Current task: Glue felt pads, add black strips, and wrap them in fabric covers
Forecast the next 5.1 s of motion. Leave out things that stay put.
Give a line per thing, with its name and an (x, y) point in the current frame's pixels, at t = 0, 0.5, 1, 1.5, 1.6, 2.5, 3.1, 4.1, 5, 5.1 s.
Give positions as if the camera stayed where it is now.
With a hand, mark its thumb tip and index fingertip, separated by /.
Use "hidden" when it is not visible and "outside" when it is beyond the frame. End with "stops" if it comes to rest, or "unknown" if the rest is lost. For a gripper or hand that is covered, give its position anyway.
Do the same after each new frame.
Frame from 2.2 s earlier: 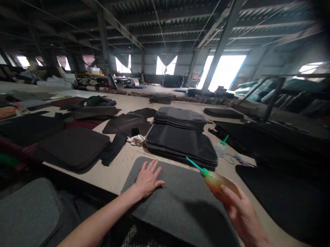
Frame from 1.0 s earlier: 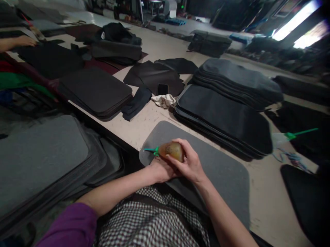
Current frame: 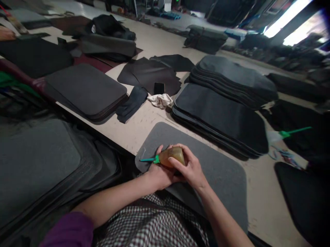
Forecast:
amber glue bottle with green nozzle: (171, 157) (181, 130) (177, 145) (187, 133) (191, 131) (240, 157) (315, 210) (177, 192) outside outside
left hand: (184, 178)/(188, 162) (188, 180)/(185, 158) (187, 180)/(184, 159) (188, 180)/(186, 157) (188, 180)/(185, 158) (184, 177)/(185, 159) (181, 175)/(184, 159) (155, 159)/(158, 150) (154, 156)/(157, 144) (154, 155)/(156, 144)
right hand: (170, 158)/(173, 148) (179, 130)/(187, 124) (176, 146)/(180, 139) (183, 133)/(191, 126) (187, 132)/(195, 126) (236, 156)/(245, 152) (306, 205)/(321, 206) (169, 196)/(180, 182) outside outside

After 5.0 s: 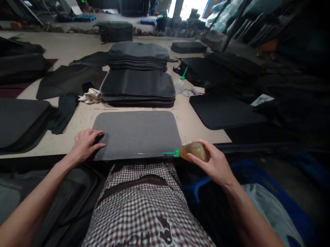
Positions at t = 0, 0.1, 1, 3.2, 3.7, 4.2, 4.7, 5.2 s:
amber glue bottle with green nozzle: (193, 152) (201, 153) (217, 157) hidden hidden (192, 118) stops
black fabric strip: (64, 113) (64, 113) (64, 113) (64, 113) (64, 111) (33, 69) (155, 151) (161, 164)
black fabric strip: hidden hidden hidden hidden (63, 110) (25, 66) (167, 135) (161, 165)
left hand: (104, 143)/(103, 133) (103, 142)/(103, 133) (139, 149)/(145, 135) (70, 115)/(74, 110) (54, 119)/(59, 118) (67, 99)/(71, 89) (152, 179)/(159, 176) (159, 190)/(165, 186)
right hand: (188, 154)/(193, 143) (197, 154)/(202, 144) (222, 151)/(222, 146) unknown

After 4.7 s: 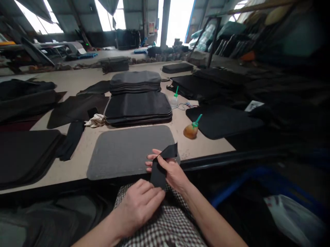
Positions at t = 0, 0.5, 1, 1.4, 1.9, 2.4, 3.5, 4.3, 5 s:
black fabric strip: (159, 169) (167, 183) (167, 185) (161, 162) (158, 158) (157, 151) (156, 148) stops
black fabric strip: (168, 152) (167, 184) (169, 195) (169, 182) (174, 165) (170, 157) (167, 152) (157, 161) (151, 168)
left hand: (160, 201)/(167, 196) (169, 213)/(175, 208) (151, 160)/(154, 159) (154, 150)/(154, 155) (147, 132)/(145, 138) (150, 128)/(148, 130) (149, 129)/(151, 130) (154, 137)/(151, 132) (150, 128)/(151, 125)
right hand: (158, 155)/(154, 151) (163, 153)/(159, 154) (157, 159)/(156, 162) (155, 161)/(159, 166) (171, 168)/(171, 165) (166, 161)/(169, 157) (162, 155)/(166, 152) (158, 164)/(158, 160) unknown

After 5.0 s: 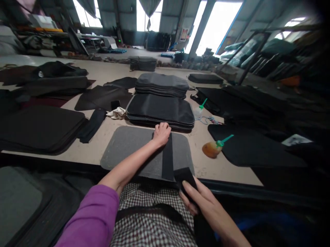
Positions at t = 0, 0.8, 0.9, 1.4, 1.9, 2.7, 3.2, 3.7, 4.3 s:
black fabric strip: (165, 177) (159, 190) (154, 188) (134, 156) (132, 149) (132, 152) (132, 151) stops
left hand: (168, 134)/(170, 131) (147, 150)/(144, 155) (141, 148)/(138, 150) (127, 129)/(127, 132) (136, 126)/(135, 127) (135, 129)/(134, 129) (135, 128)/(134, 128) (137, 127)/(135, 127) (138, 128)/(137, 128)

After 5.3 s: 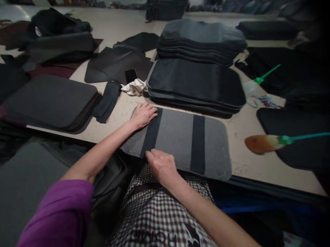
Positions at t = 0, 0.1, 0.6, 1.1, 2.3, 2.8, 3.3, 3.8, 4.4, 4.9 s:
amber glue bottle with green nozzle: (263, 143) (263, 143) (263, 143) (263, 143) (241, 136) (152, 146) (141, 144) (159, 156) outside outside
black fabric strip: (152, 132) (152, 132) (151, 132) (153, 126) stops
left hand: (157, 115)/(158, 111) (157, 113)/(158, 111) (139, 96)/(140, 91) (106, 136)/(106, 131) (181, 172)/(175, 152) (172, 168)/(162, 149) (168, 163)/(163, 148) unknown

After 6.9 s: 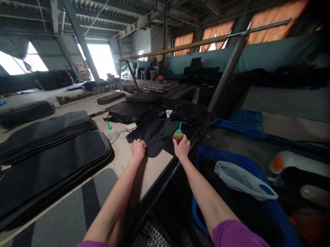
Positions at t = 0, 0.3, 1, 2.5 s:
black fabric cover: (153, 134) (152, 135) (146, 140) (65, 203)
left hand: (146, 145)/(145, 147) (145, 143)/(144, 146) (121, 147)/(121, 145) outside
right hand: (175, 139)/(183, 134) (175, 139)/(183, 134) (159, 161)/(158, 159) (116, 178)/(120, 175)

